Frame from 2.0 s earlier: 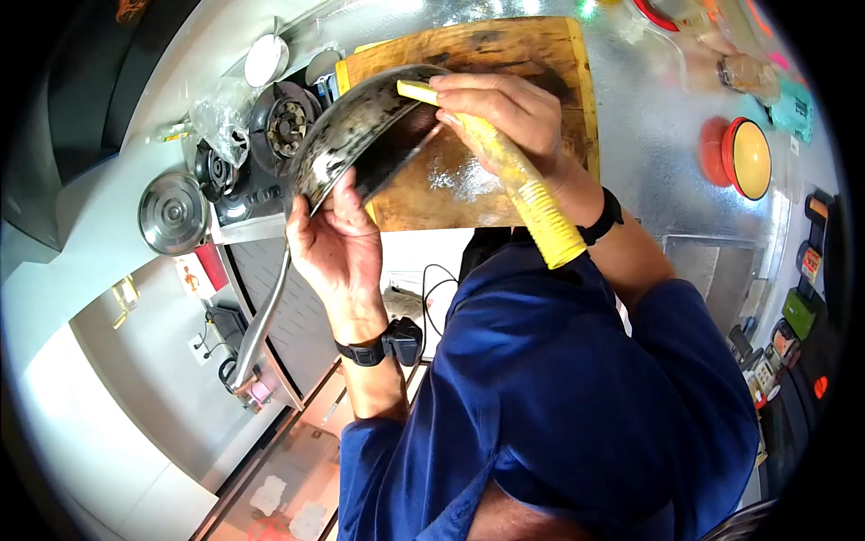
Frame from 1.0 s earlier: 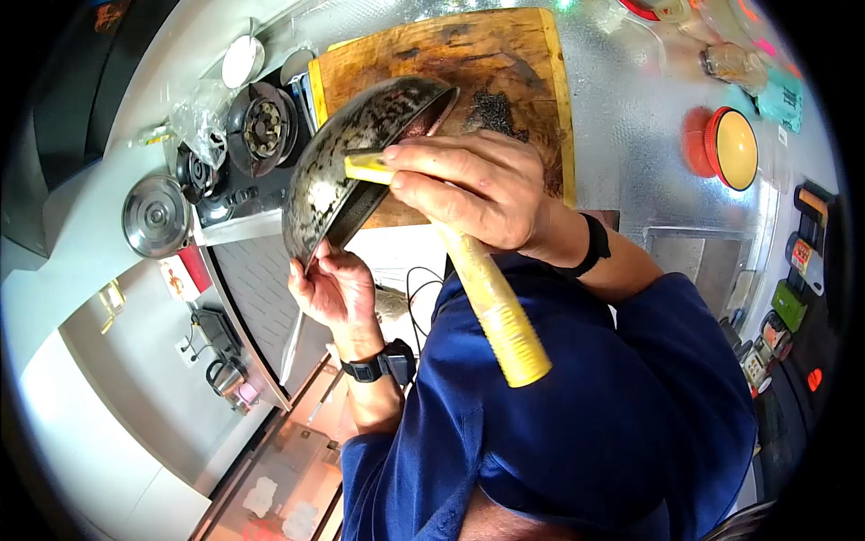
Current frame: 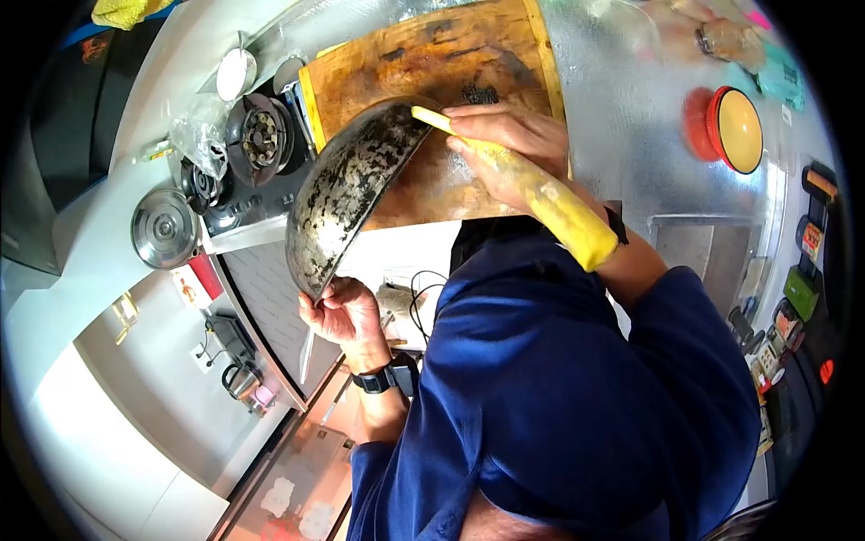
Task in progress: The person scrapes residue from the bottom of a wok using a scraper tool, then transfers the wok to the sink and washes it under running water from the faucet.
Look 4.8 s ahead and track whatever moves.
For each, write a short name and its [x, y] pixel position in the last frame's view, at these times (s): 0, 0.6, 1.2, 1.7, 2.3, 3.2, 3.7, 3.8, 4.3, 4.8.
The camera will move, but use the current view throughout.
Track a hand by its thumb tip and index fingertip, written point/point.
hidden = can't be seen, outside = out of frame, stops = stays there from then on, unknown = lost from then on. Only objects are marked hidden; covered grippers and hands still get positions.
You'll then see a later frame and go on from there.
blackened metal wok: [351, 187] [355, 190] [364, 205] [367, 209] [373, 218] [370, 218] [373, 215] [372, 218] [369, 210] [365, 224]
yellow scraper: [520, 179] [528, 156] [532, 150] [515, 123] [542, 135] [538, 214] [540, 183] [541, 216] [551, 154] [406, 130]
left hand: [302, 297]/[313, 271] [308, 302]/[324, 284] [312, 312]/[325, 288] [307, 313]/[321, 290] [305, 311]/[324, 276] [310, 314]/[321, 271] [312, 313]/[324, 274] [310, 311]/[320, 272] [312, 312]/[320, 275] [305, 304]/[307, 269]
right hand: [451, 139]/[460, 132] [451, 134]/[459, 116] [462, 137]/[465, 122] [463, 132]/[468, 120] [466, 151]/[469, 136] [466, 177]/[474, 164] [466, 163]/[473, 144] [463, 180]/[470, 165] [471, 149]/[475, 127] [394, 186]/[376, 132]

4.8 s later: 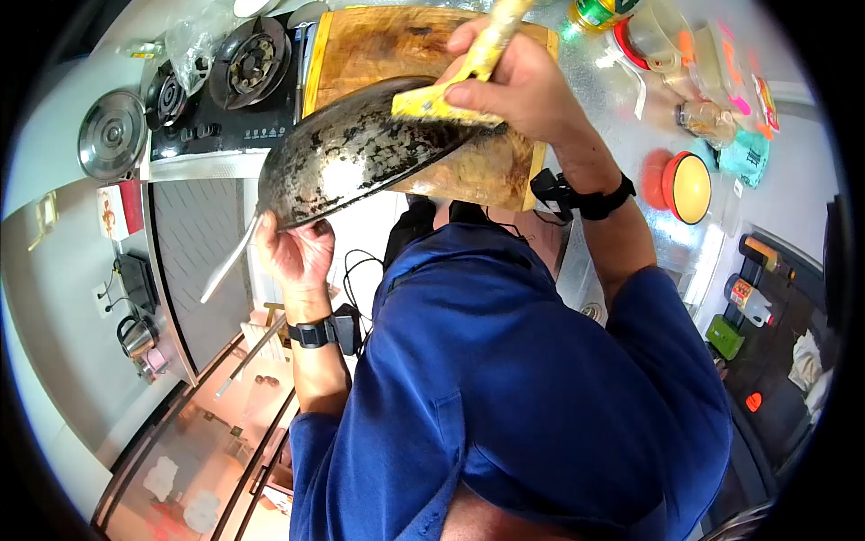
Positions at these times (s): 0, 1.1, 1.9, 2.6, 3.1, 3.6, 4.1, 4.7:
blackened metal wok: [362, 149] [304, 135] [306, 134] [311, 127] [305, 131] [308, 131] [312, 135] [319, 142]
yellow scraper: [480, 57] [392, 110] [387, 124] [399, 123] [394, 135] [399, 139] [398, 124] [502, 109]
left hand: [265, 215]/[279, 178] [235, 140]/[262, 109] [243, 133]/[265, 108] [239, 133]/[266, 103] [236, 133]/[262, 106] [236, 133]/[258, 105] [240, 128]/[260, 103] [241, 127]/[259, 103]
right hand: [449, 95]/[446, 51] [322, 162]/[346, 145] [314, 183]/[330, 172] [320, 175]/[336, 162] [316, 195]/[329, 182] [313, 187]/[328, 176] [324, 194]/[331, 179] [409, 113]/[409, 112]

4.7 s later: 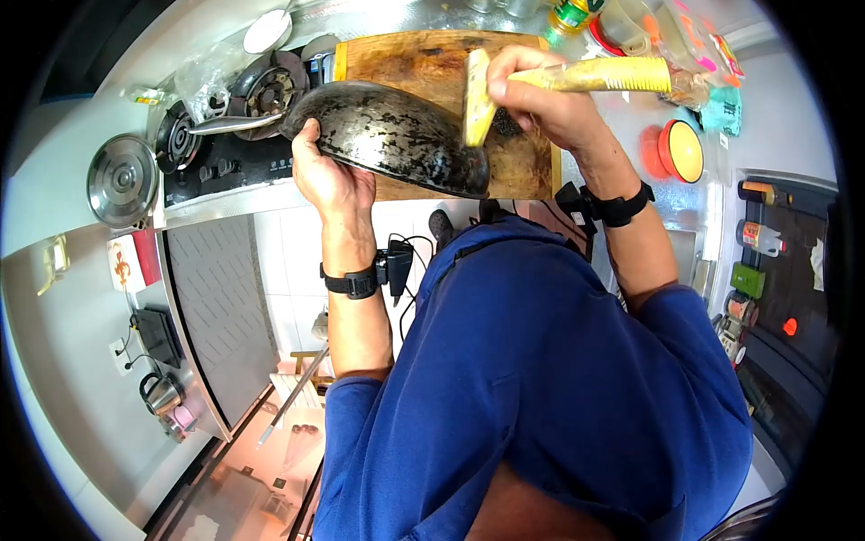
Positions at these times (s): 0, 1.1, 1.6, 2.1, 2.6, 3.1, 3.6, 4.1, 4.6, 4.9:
blackened metal wok: [387, 135] [371, 118] [367, 118] [363, 122] [360, 121] stops
yellow scraper: [561, 78] [447, 77] [438, 79] [437, 84] [430, 81] [428, 84] [424, 79] [440, 79] [430, 90] [433, 79]
right hand: [494, 87]/[488, 90] [428, 113]/[432, 68] [394, 106]/[427, 72] [392, 108]/[433, 74] [388, 113]/[426, 76] [386, 115]/[422, 83] [380, 115]/[406, 88] [400, 102]/[424, 80] [390, 130]/[417, 95] [390, 105]/[425, 83]

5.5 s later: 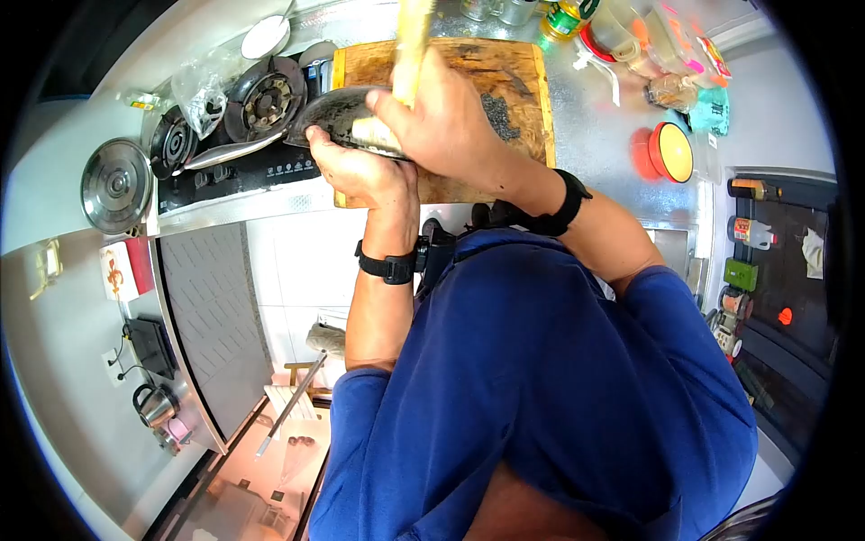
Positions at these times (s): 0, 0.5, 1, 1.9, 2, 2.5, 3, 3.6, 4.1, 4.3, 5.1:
blackened metal wok: [349, 119] [343, 121] [365, 131] [400, 153] [406, 154] [411, 142] [413, 138] [410, 141] [405, 113] [413, 111] [421, 138]
yellow scraper: [407, 74] [404, 66] [437, 67] [408, 68] [412, 73] [419, 54] [426, 50] [441, 53] [420, 25] [419, 28] [439, 41]
left hand: [308, 131]/[330, 99] [307, 139]/[327, 103] [296, 130]/[324, 96] [349, 153]/[353, 138] [352, 152]/[361, 138] [354, 144]/[372, 132] [353, 128]/[360, 128] [347, 118]/[360, 113] [413, 146]/[399, 136] [421, 148]/[407, 140] [410, 147]/[403, 143]
right hand: [380, 94]/[414, 75] [371, 90]/[403, 70] [394, 90]/[426, 82] [385, 91]/[405, 83] [390, 96]/[409, 84] [398, 76]/[417, 68] [404, 71]/[423, 59] [419, 80]/[437, 62] [396, 43]/[418, 30] [396, 31]/[422, 22] [404, 51]/[430, 44]

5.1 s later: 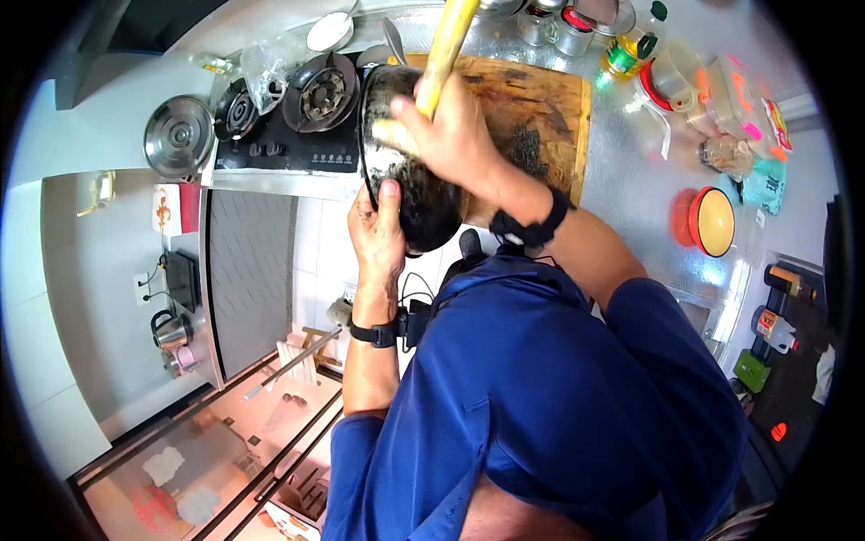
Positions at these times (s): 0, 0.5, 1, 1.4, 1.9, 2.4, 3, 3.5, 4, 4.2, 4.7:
blackened metal wok: [409, 165] [421, 155] [425, 160] [428, 158] [429, 168] [427, 163] [394, 162] [374, 156] [372, 153] [378, 152] [386, 149]
yellow scraper: [437, 74] [453, 62] [460, 66] [464, 70] [464, 67] [463, 68] [434, 75] [419, 80] [410, 87] [411, 110] [430, 120]
left hand: [392, 174]/[397, 166] [399, 179]/[405, 169] [404, 176]/[407, 164] [406, 178]/[411, 166] [397, 188]/[404, 178] [384, 160]/[404, 156] [357, 173]/[382, 168] [383, 179]/[377, 154] [379, 171]/[382, 157] [383, 166]/[389, 149] [390, 163]/[397, 155]
right hand: [396, 86]/[432, 76] [413, 87]/[446, 79] [422, 90]/[451, 74] [424, 97]/[451, 84] [429, 87]/[452, 74] [426, 86]/[455, 75] [384, 107]/[420, 93] [381, 98]/[409, 86] [373, 105]/[404, 90] [370, 125]/[401, 111] [386, 127]/[419, 117]

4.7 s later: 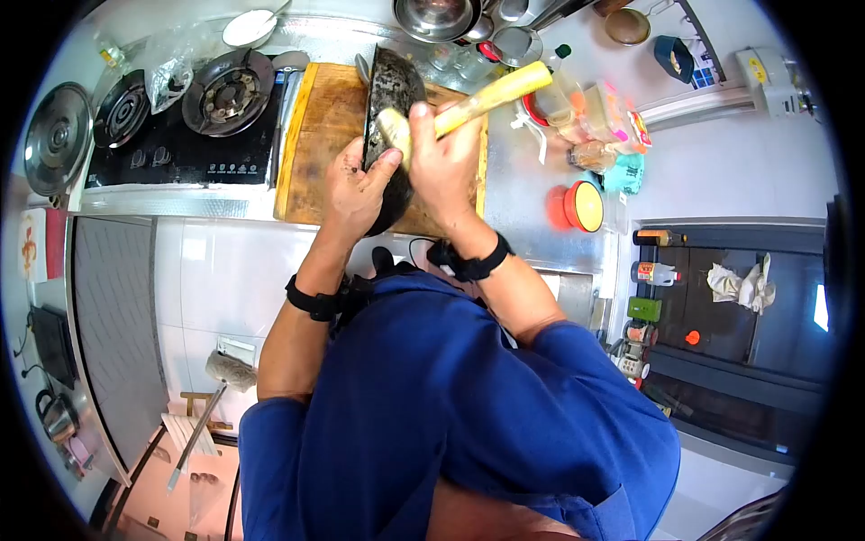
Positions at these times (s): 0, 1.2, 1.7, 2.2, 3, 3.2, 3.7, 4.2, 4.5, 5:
blackened metal wok: [392, 135] [389, 139] [402, 136] [422, 136] [411, 121] [412, 128] [417, 128] [400, 126] [393, 127] [371, 119]
yellow scraper: [464, 111] [463, 113] [474, 95] [495, 102] [482, 105] [486, 98] [466, 82] [459, 79] [458, 77] [445, 72]
left hand: [400, 149]/[399, 143] [399, 150]/[402, 146] [403, 150]/[408, 143] [411, 141]/[418, 137] [388, 135]/[391, 144] [392, 141]/[394, 141] [402, 141]/[408, 140] [380, 140]/[393, 146] [379, 146]/[396, 139] [375, 159]/[380, 170]
right hand: [418, 110]/[445, 107] [418, 103]/[444, 109] [433, 87]/[458, 92] [453, 91]/[473, 96] [454, 102]/[467, 104] [458, 92]/[479, 90] [444, 78]/[459, 84] [422, 79]/[447, 83] [420, 72]/[442, 81] [410, 68]/[426, 71]

